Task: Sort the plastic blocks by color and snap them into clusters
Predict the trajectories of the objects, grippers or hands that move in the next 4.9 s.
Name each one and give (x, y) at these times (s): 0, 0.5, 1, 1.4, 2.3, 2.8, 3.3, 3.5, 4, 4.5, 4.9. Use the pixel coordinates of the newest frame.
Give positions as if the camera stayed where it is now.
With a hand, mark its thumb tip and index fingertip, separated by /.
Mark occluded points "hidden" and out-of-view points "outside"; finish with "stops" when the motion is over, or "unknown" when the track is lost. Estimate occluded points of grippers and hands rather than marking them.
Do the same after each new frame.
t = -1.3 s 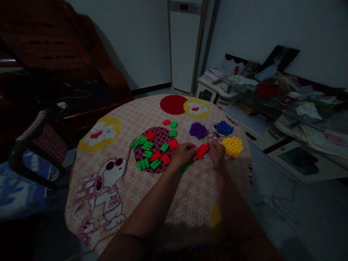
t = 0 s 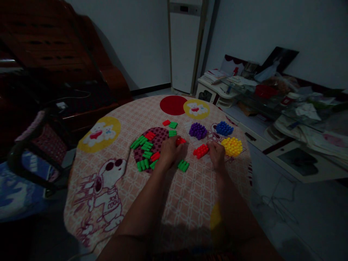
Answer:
red plastic block: (181, 141) (198, 147) hidden hidden hidden hidden hidden hidden hidden hidden hidden
red plastic block: (150, 136) (150, 136) (152, 135) (154, 135) (206, 153) (206, 153) hidden hidden hidden hidden hidden
red plastic block: (165, 160) (165, 160) (165, 160) (165, 160) (165, 160) (165, 160) (167, 159) (168, 158) (174, 153) (196, 146) (196, 150)
left hand: (181, 145)/(181, 139) (196, 144)/(199, 146) (163, 134)/(161, 128) (157, 137)/(155, 133) (208, 155)/(209, 152) (205, 154)/(204, 151) (165, 161)/(167, 156) (165, 159)/(168, 157) (174, 155)/(175, 151) (195, 142)/(197, 143) (195, 144)/(195, 141)

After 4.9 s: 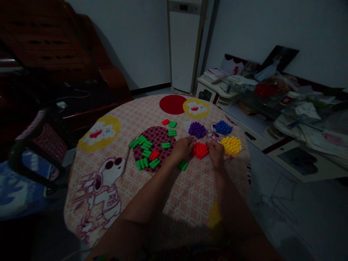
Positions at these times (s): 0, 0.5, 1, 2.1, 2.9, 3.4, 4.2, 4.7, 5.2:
red plastic block: (154, 155) (155, 155) (169, 147) (191, 147) (191, 147) hidden hidden hidden hidden
red plastic block: (166, 122) (166, 122) (166, 122) (166, 122) (166, 122) (166, 122) (166, 123) (185, 144) (194, 154)
left hand: (194, 143)/(195, 140) (154, 157)/(153, 153) (169, 146)/(168, 145) (189, 154)/(190, 149) (190, 155)/(189, 148) (182, 147)/(184, 139) (167, 126)/(166, 122) (181, 143)/(185, 143) (194, 158)/(194, 155)

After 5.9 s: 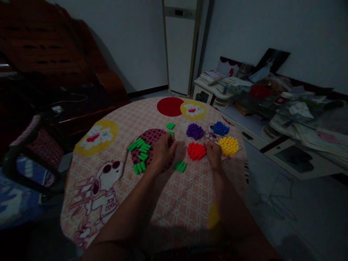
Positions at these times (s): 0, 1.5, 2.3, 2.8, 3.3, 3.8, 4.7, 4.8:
green plastic block: (181, 167) (180, 165) (204, 170) (214, 168) (210, 170) stops
green plastic block: (170, 126) hidden (175, 161) (184, 168) (206, 170) (207, 171) (205, 168) (206, 168)
left hand: (175, 144)/(174, 143) (175, 139)/(176, 136) (174, 164)/(177, 155) (188, 171)/(188, 166) (203, 175)/(211, 168) (204, 171)/(209, 167) (202, 171)/(207, 165) (195, 168)/(200, 163)
right hand: (206, 143)/(207, 150) (177, 167)/(180, 163) (199, 169)/(202, 171) (210, 169)/(212, 167) (215, 166)/(212, 167) (215, 166)/(210, 167) (207, 172)/(210, 166) (207, 171)/(211, 165)

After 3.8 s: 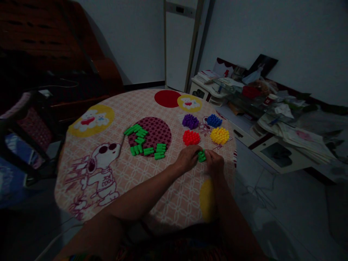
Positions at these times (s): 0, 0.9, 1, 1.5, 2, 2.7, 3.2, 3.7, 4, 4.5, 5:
green plastic block: (161, 148) (161, 148) (161, 148) (164, 146) (192, 152) (197, 155) hidden hidden hidden hidden hidden
green plastic block: (141, 133) (141, 133) (141, 133) (141, 133) (141, 133) (141, 133) (141, 133) (146, 137) (149, 139) (151, 140) (152, 141)
green plastic block: (136, 128) (136, 128) (136, 128) (136, 128) (136, 128) (136, 128) (137, 127) (140, 129) (142, 130) (163, 147) (165, 146)
green plastic block: (129, 131) (129, 131) (129, 131) (129, 131) (129, 131) (129, 131) hidden hidden hidden (146, 135) (148, 136)
left hand: (197, 157)/(201, 153) (195, 156)/(200, 151) (189, 152)/(193, 148) (162, 150)/(163, 146) (194, 157)/(194, 153) (201, 162)/(199, 155) (142, 127)/(139, 122) unknown
right hand: (206, 152)/(203, 154) (199, 157)/(202, 153) (199, 157)/(203, 152) (205, 154)/(204, 152) (208, 152)/(204, 154) (207, 152)/(205, 159) stops

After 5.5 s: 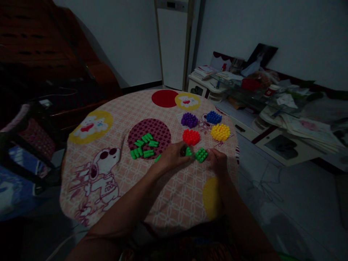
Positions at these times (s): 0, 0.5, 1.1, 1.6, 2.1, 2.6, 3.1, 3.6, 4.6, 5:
green plastic block pair: (136, 153) (136, 153) (136, 153) (136, 153) (136, 153) (136, 153) (139, 151) (179, 151) hidden hidden
green plastic block: (188, 152) (197, 158) hidden hidden hidden hidden hidden hidden hidden hidden
green plastic block: (147, 138) (147, 138) (149, 138) (164, 132) (194, 149) hidden hidden hidden hidden hidden
left hand: (188, 157)/(188, 151) (201, 165)/(199, 157) (149, 138)/(150, 136) (164, 137)/(164, 135) (194, 151)/(195, 153) (183, 144)/(184, 145) (138, 155)/(139, 149) (178, 151)/(181, 148) (213, 160)/(213, 157) (169, 147)/(169, 144)
right hand: (209, 150)/(208, 158) (208, 150)/(208, 158) (208, 151)/(208, 157) (208, 150)/(208, 158) (209, 151)/(209, 159) (209, 151)/(209, 158) (209, 151)/(209, 158) (209, 150)/(209, 159) (216, 147)/(208, 152) (216, 146)/(208, 152)

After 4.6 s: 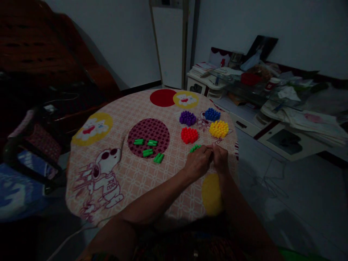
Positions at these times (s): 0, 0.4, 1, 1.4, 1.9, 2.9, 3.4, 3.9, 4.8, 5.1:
green plastic block: (148, 152) (149, 151) (150, 151) (188, 152) (191, 153) hidden hidden hidden hidden hidden
green plastic block: (139, 142) (139, 142) (139, 142) (139, 142) (139, 142) (139, 142) (139, 142) (138, 142) (187, 155) (199, 162)
green plastic block: (152, 143) (152, 143) (152, 143) (152, 143) (152, 143) (191, 157) (195, 158) hidden hidden hidden
left hand: (211, 157)/(211, 154) (167, 145)/(167, 143) (152, 150)/(151, 149) (189, 155)/(189, 150) (186, 153)/(185, 147) (188, 158)/(192, 157) (194, 162)/(197, 161) (142, 143)/(139, 141) (188, 158)/(191, 155) (200, 166)/(202, 165)

